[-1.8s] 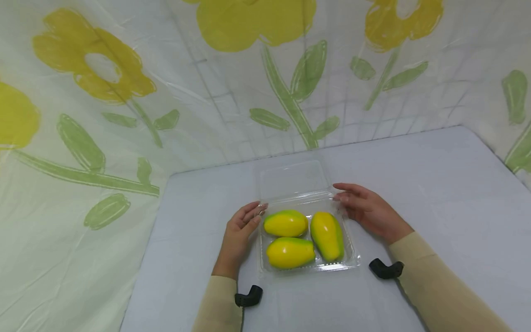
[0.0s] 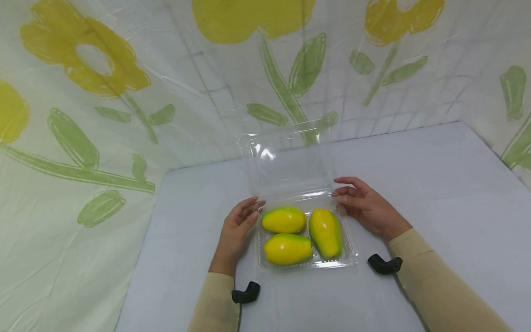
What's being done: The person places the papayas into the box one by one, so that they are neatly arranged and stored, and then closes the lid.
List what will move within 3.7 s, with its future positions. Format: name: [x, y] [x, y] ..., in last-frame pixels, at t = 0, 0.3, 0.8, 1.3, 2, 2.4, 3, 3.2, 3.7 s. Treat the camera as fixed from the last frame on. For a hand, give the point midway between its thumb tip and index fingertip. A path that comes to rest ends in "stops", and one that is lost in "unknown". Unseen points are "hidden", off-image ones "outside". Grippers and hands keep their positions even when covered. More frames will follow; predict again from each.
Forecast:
clear plastic clamshell box: [297, 201] [297, 202] [299, 208] [304, 225] [305, 232] stops
right hand: [333, 190] [333, 191] [334, 193] [335, 195] [337, 198] [341, 194] [352, 216] [353, 230] [355, 264]

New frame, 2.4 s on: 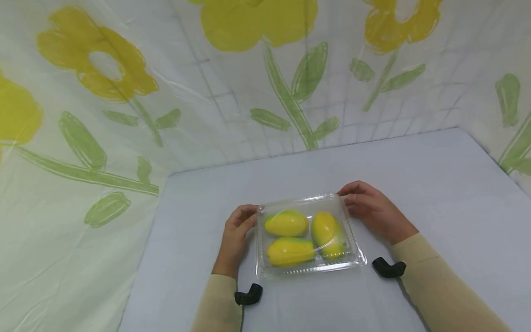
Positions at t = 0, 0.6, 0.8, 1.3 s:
right hand: [342, 197] [353, 218] [354, 232] [356, 265]

